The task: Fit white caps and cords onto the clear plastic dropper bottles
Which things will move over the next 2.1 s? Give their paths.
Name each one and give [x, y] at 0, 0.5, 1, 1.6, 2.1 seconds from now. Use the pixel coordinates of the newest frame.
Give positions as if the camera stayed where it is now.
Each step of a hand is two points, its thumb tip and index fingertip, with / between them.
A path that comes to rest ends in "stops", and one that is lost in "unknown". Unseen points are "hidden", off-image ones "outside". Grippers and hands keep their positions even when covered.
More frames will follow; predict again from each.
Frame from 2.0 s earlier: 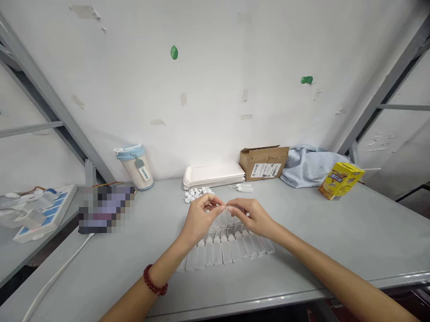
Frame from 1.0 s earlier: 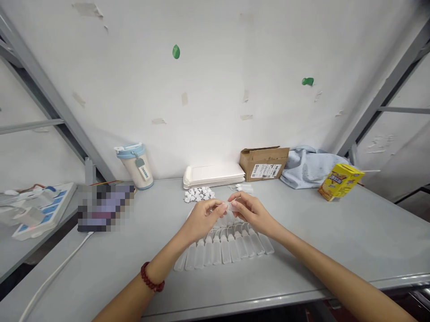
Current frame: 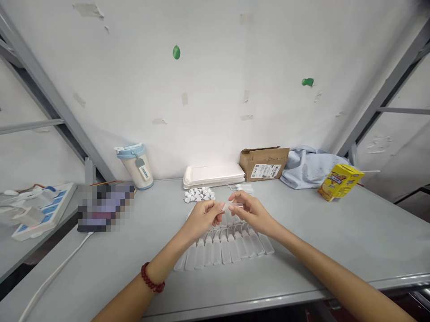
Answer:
clear plastic dropper bottle: [231, 207] [232, 205] [232, 205] [233, 207] [233, 192]
white cap with cord: [222, 207] [222, 206] [222, 205] [223, 208] [223, 192]
left hand: [226, 201]/[223, 217] [226, 203]/[224, 213] [224, 200]/[224, 216] [226, 205]/[227, 218] [215, 195]/[217, 203]
right hand: [230, 205]/[230, 202] [231, 206]/[229, 209] [230, 206]/[227, 205] [230, 207]/[231, 215] [239, 193]/[235, 191]

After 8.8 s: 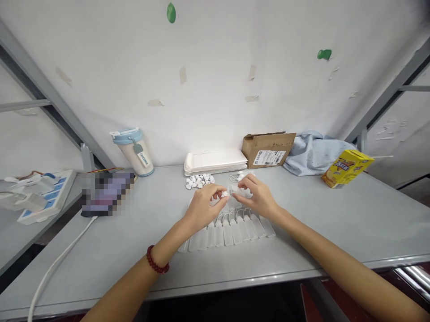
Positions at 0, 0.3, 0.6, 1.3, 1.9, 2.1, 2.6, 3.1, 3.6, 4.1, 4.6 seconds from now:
left hand: [227, 197]/[227, 194] [231, 197]/[234, 196] [231, 197]/[233, 199] [230, 197]/[232, 193] [231, 197]/[230, 200] [231, 197]/[232, 196] [231, 194]/[229, 207] [230, 198]/[231, 198] [227, 189]/[227, 205] [229, 194]/[227, 208] [229, 199]/[230, 204]
right hand: [235, 194]/[239, 191] [233, 197]/[235, 196] [234, 196]/[236, 197] [233, 199]/[235, 194] [236, 197]/[230, 195] [237, 197]/[230, 194] [237, 197]/[230, 194] [233, 199]/[229, 194] [235, 199]/[232, 191] [236, 193]/[232, 197] [237, 190]/[247, 202]

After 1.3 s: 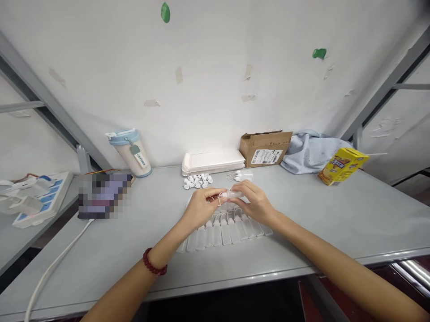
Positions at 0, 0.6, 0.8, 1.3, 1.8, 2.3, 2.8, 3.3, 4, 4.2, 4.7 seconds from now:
clear plastic dropper bottle: [234, 194] [233, 195] [233, 195] [233, 195] [234, 195] [230, 194] [231, 195] [233, 194] [244, 180] stops
white cap with cord: [224, 195] [225, 194] [226, 194] [226, 194] [227, 195] [221, 194] [223, 196] [225, 196] [236, 180] stops
left hand: [227, 196]/[230, 193] [228, 197]/[228, 200] [228, 196]/[229, 196] [228, 194]/[227, 207] [227, 198]/[229, 197] [225, 188]/[224, 205] [227, 194]/[225, 208] [226, 199]/[228, 204] [189, 184]/[194, 184] [191, 185]/[195, 184] [201, 188]/[208, 189]
right hand: [231, 199]/[232, 194] [233, 197]/[228, 194] [234, 196]/[227, 193] [235, 196]/[227, 194] [231, 198]/[227, 194] [232, 199]/[229, 191] [234, 192]/[230, 196] [234, 190]/[245, 201] [246, 182]/[242, 178] [246, 184]/[243, 181] [245, 184]/[243, 183]

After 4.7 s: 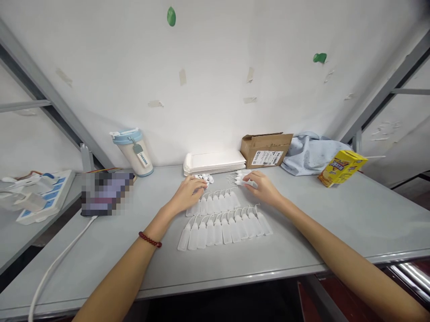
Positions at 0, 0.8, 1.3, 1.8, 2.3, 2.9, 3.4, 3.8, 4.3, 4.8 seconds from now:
clear plastic dropper bottle: [234, 199] [236, 200] [237, 192] [237, 190] [234, 195] stops
white cap with cord: hidden [203, 185] [204, 186] [207, 186] [223, 194] [225, 191] [227, 195] stops
left hand: [202, 188]/[209, 188] [202, 188]/[209, 190] [206, 185]/[210, 193] [207, 189]/[212, 187] [227, 196]/[224, 194] [227, 193]/[228, 191] [229, 196]/[228, 199] [230, 200]/[229, 201] [230, 195]/[230, 204] [230, 197]/[228, 206]
right hand: [246, 184]/[243, 183] [235, 199]/[232, 201] [237, 192]/[232, 191] [238, 192]/[232, 189] [235, 201]/[229, 198] [240, 204]/[236, 205] [236, 202]/[240, 205] [234, 204]/[239, 206] [233, 202]/[241, 202] [233, 202]/[242, 202]

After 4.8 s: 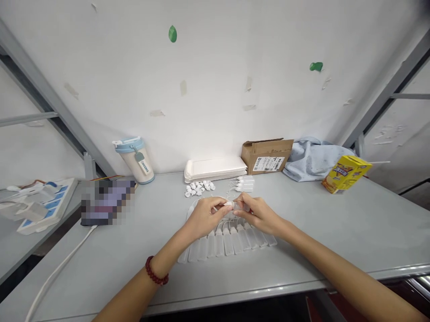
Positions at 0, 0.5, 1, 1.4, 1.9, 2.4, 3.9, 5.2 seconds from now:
clear plastic dropper bottle: [237, 206] [236, 207] [235, 206] [236, 204] [239, 208] [239, 206] [244, 204] [246, 191]
white cap with cord: [229, 204] [228, 204] [229, 203] [229, 202] [230, 206] [228, 203] [234, 199] [238, 190]
left hand: [231, 206]/[230, 216] [231, 202]/[228, 216] [232, 207]/[232, 203] [232, 206]/[231, 209] [232, 202]/[229, 210] [230, 201]/[230, 202] [215, 200]/[227, 202] [197, 195]/[204, 194]
right hand: [235, 211]/[244, 210] [233, 214]/[244, 212] [234, 211]/[244, 210] [233, 210]/[242, 210] [234, 213]/[242, 207] [237, 202]/[243, 200] [238, 191]/[242, 204] [250, 195]/[250, 193]

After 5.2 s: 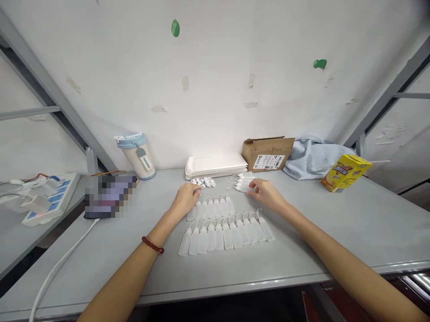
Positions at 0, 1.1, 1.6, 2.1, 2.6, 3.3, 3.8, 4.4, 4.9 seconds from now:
clear plastic dropper bottle: [230, 206] [232, 206] [236, 199] [235, 203] stops
white cap with cord: hidden [208, 187] [217, 195] [220, 193] [223, 197] [225, 200] stops
left hand: [198, 191]/[204, 191] [210, 189]/[209, 188] [222, 197]/[218, 193] [224, 195]/[225, 190] [227, 200]/[225, 198] [230, 202]/[229, 203] [228, 197]/[224, 211] [230, 201]/[230, 204] [231, 202]/[229, 205]
right hand: [250, 192]/[250, 190] [233, 207]/[228, 209] [236, 202]/[230, 199] [235, 204]/[234, 205] [237, 201]/[236, 205] [235, 198]/[237, 202] stops

